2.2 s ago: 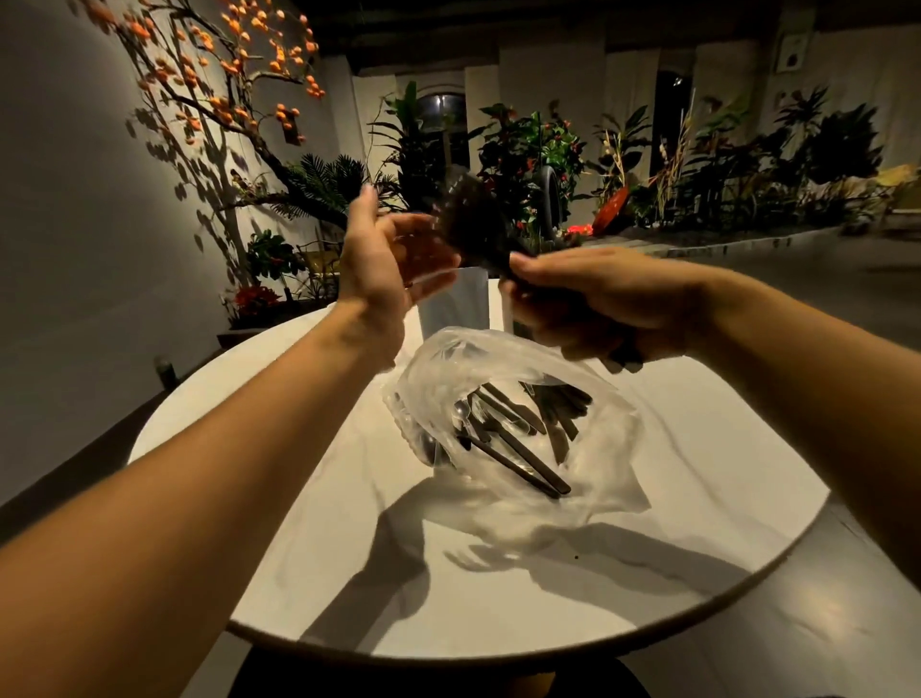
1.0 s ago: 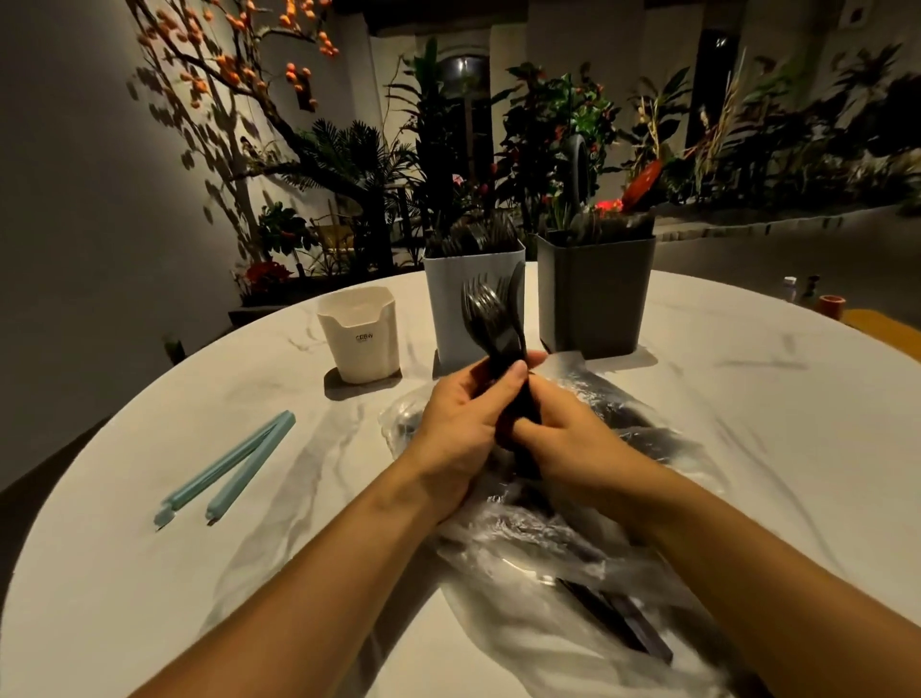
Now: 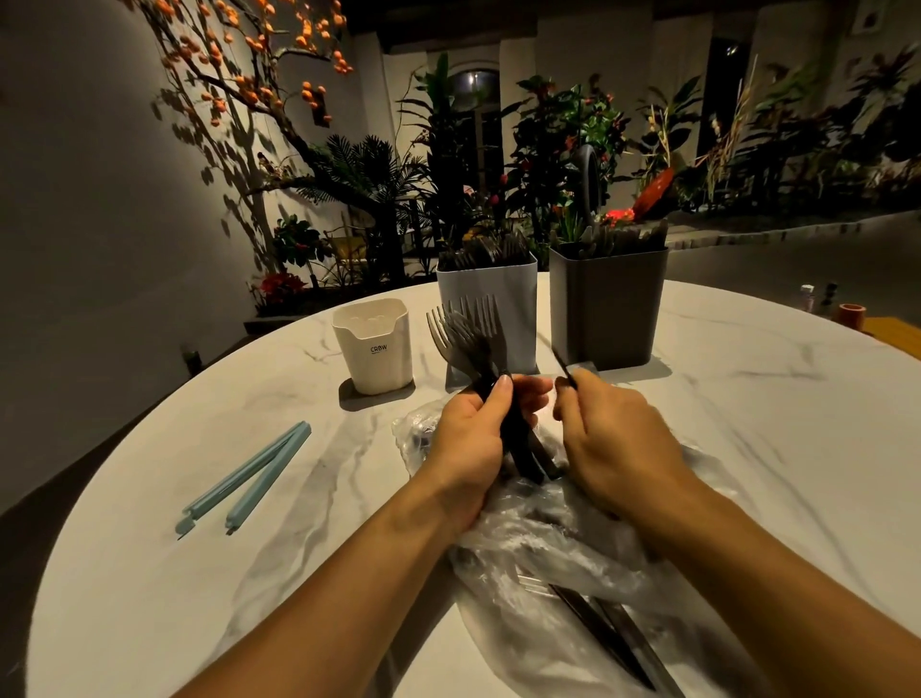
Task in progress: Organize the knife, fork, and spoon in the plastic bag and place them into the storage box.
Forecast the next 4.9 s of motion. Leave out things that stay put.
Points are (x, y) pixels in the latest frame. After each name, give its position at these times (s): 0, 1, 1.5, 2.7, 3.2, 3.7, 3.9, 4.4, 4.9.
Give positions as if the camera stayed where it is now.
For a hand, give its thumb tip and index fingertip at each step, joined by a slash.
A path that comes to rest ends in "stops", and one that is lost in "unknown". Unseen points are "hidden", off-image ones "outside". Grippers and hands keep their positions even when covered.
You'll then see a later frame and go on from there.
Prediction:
bunch of black plastic forks: (497, 386) (503, 394) (531, 402) (546, 407) (549, 408) (587, 380) (605, 385) (554, 397) (527, 355)
left hand: (505, 381)/(544, 389) (507, 376)/(539, 383) (535, 400)/(565, 385) (554, 392)/(577, 418) (565, 405)/(585, 426) (616, 430)/(602, 403) (511, 350)/(550, 377) (613, 386)/(562, 340) (553, 296)/(545, 315)
right hand: (553, 377)/(550, 398) (513, 389)/(529, 391) (499, 366)/(532, 349) (514, 373)/(484, 399) (548, 365)/(493, 389) (566, 312)/(545, 359) (558, 330)/(564, 370) (511, 389)/(504, 394) (491, 371)/(484, 352)

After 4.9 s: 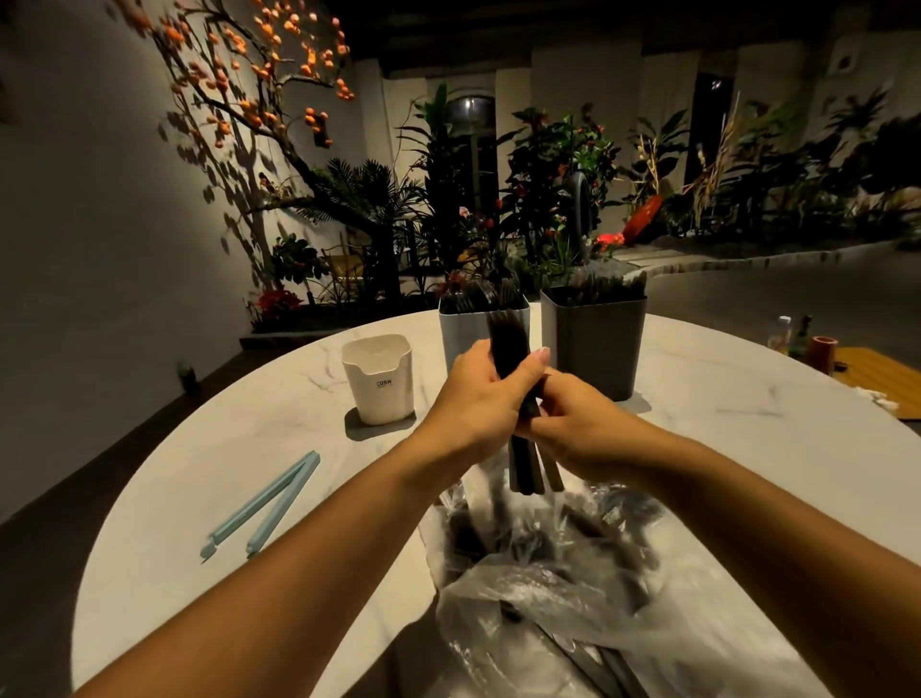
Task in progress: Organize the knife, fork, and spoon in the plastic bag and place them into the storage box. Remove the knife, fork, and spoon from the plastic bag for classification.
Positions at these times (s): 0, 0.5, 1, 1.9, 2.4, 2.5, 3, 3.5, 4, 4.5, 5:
bunch of black plastic forks: (521, 400) (498, 311) (486, 224) (479, 229) (480, 276) (482, 284) (491, 287) (492, 292) (492, 292) hidden hidden
clear plastic cutlery bag: (561, 590) (561, 590) (561, 590) (561, 590) (561, 590) (561, 590) (561, 590) (561, 590) (561, 590) (561, 590) (594, 598)
left hand: (544, 350)/(537, 366) (529, 274)/(524, 278) (511, 181)/(512, 194) (475, 208)/(486, 209) (501, 248)/(498, 264) (504, 262)/(498, 267) (507, 287)/(502, 278) (499, 313)/(490, 257) (437, 229)/(463, 248) (544, 417)/(551, 401) (531, 489)/(537, 474)
right hand: (490, 414)/(484, 399) (477, 323)/(478, 331) (473, 258)/(470, 253) (460, 263)/(474, 267) (481, 285)/(483, 271) (498, 289)/(485, 261) (505, 277)/(482, 265) (527, 281)/(490, 276) (535, 265)/(511, 272) (553, 377)/(552, 399) (613, 579)/(578, 560)

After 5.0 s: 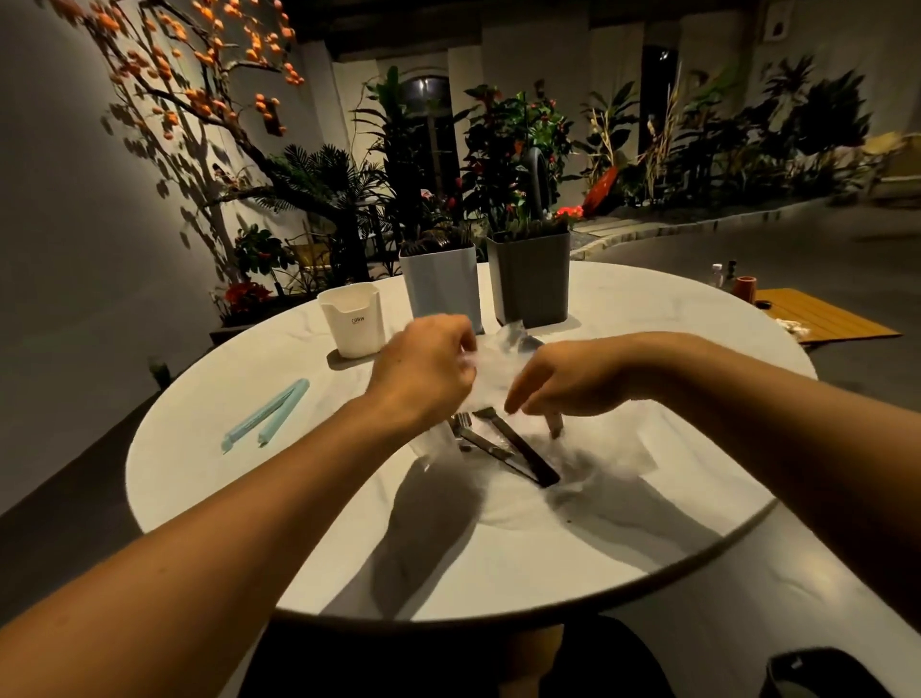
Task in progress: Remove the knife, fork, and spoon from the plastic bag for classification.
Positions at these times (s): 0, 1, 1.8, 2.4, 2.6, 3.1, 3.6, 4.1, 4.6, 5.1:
clear plastic cutlery bag: (518, 425) (523, 382) (482, 400) (454, 406) (438, 404) (445, 393) (444, 382) (453, 383) (445, 381) (449, 371)
bunch of black plastic knives: hidden hidden hidden (468, 370) (460, 364) (487, 365) (477, 351) (492, 358) (492, 351) (508, 329)
left hand: (471, 357)/(474, 348) (517, 381)/(523, 285) (463, 372)/(476, 316) (448, 355)/(441, 333) (433, 355)/(424, 326) (490, 398)/(459, 376) (492, 390)/(467, 372) (502, 370)/(471, 379) (410, 316)/(429, 352) (411, 350)/(412, 322)
right hand: (529, 407)/(509, 407) (556, 371)/(564, 371) (470, 372)/(489, 361) (477, 378)/(472, 373) (464, 366)/(455, 352) (470, 355)/(469, 360) (474, 350)/(474, 359) (485, 344)/(474, 374) (509, 339)/(504, 355) (531, 318)/(521, 339)

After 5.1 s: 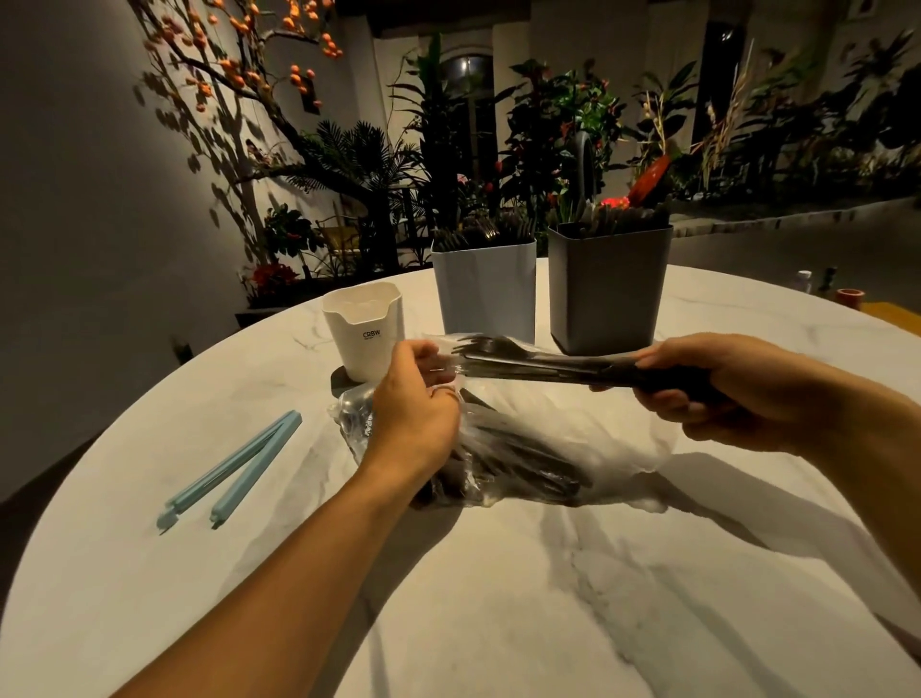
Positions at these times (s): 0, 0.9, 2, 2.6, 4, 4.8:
clear plastic cutlery bag: (497, 432) (474, 432) stops
bunch of black plastic knives: (590, 371) (486, 402) (505, 421) (500, 432) (460, 405) (457, 426)
pair of black plastic forks: (554, 366) (486, 374) (525, 386) (540, 382) (456, 377) (456, 404)
left hand: (440, 387)/(444, 346) (485, 351)/(517, 363) (529, 377)/(552, 365) (521, 386)/(549, 372) (454, 352)/(478, 353) (409, 318)/(487, 370)
right hand: (630, 360)/(609, 388) (512, 408)/(487, 413) (526, 337)/(518, 355) (530, 364)/(521, 371) (512, 417)/(510, 419) (599, 297)/(575, 315)

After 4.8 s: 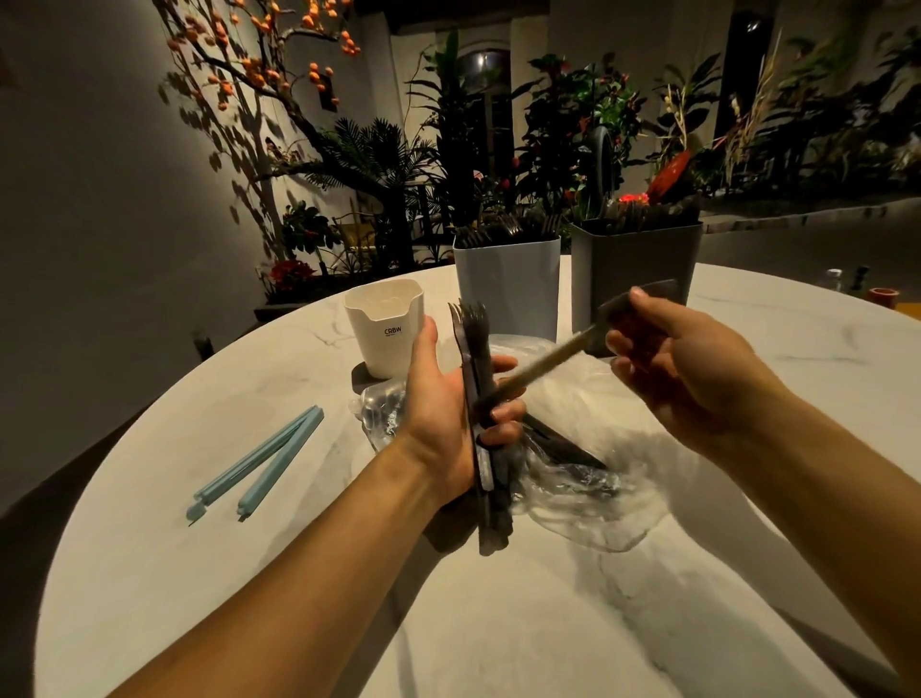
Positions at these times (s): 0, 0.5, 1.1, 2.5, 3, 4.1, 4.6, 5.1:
bunch of black plastic knives: (482, 425) (536, 428) (524, 417) (578, 395) (575, 396) (594, 381) (655, 316) (595, 361)
pair of black plastic forks: (481, 403) (524, 413) (531, 389) (545, 423) (509, 382) (521, 381) (491, 369) (506, 359)
left hand: (435, 315)/(512, 369) (534, 353)/(578, 393) (542, 350)/(560, 354) (590, 401)/(593, 414) (548, 357)/(563, 372) (558, 356)/(576, 366) (509, 336)/(545, 368) (550, 330)/(563, 359)
right hand: (630, 296)/(605, 314) (554, 339)/(556, 339) (564, 335)/(564, 340) (557, 334)/(546, 353) (573, 317)/(541, 339) (560, 326)/(543, 345) (571, 264)/(612, 301) (550, 333)/(557, 378)

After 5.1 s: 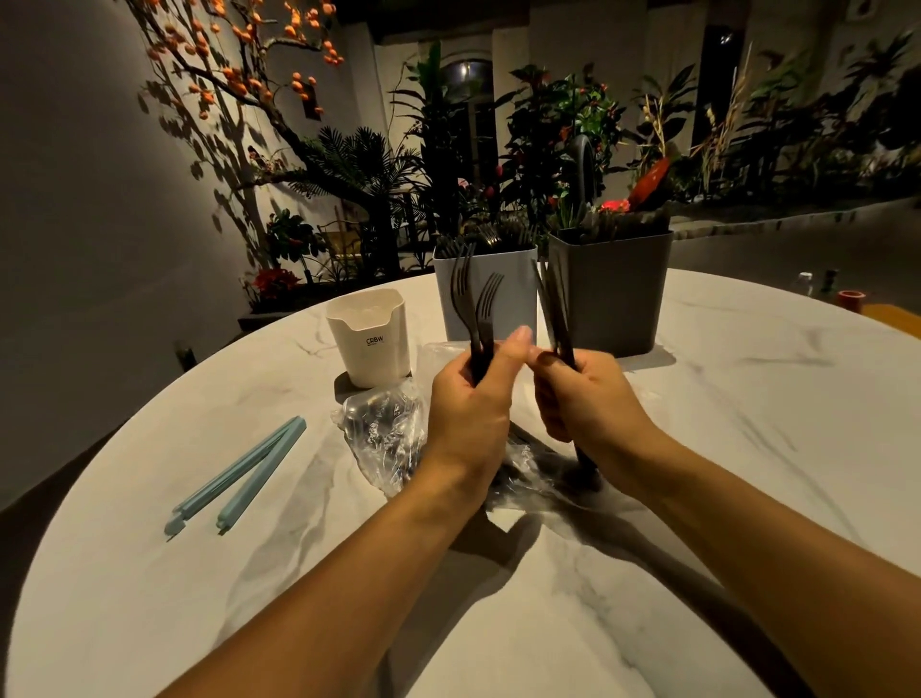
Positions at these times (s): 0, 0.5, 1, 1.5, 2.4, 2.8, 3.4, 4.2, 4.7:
bunch of black plastic knives: (567, 367) (531, 347) (571, 286) (615, 127) (594, 170) (595, 237) stops
pair of black plastic forks: (482, 367) (477, 310) (505, 223) (557, 62) (557, 160) (537, 118) (484, 141) (487, 206) (489, 233)
left hand: (524, 338)/(537, 366) (538, 305)/(543, 323) (584, 227)/(571, 240) (627, 67)/(616, 68) (608, 152)/(577, 160) (550, 129)/(546, 137) (508, 144)/(514, 130) (504, 221)/(502, 224) (467, 201)/(488, 186)
right hand: (525, 341)/(533, 385) (503, 355)/(504, 384) (556, 274)/(545, 294) (598, 124)/(590, 126) (585, 197)/(591, 196) (575, 86)/(572, 110) (482, 76)/(480, 73) (483, 182)/(489, 185) (511, 192)/(495, 189)

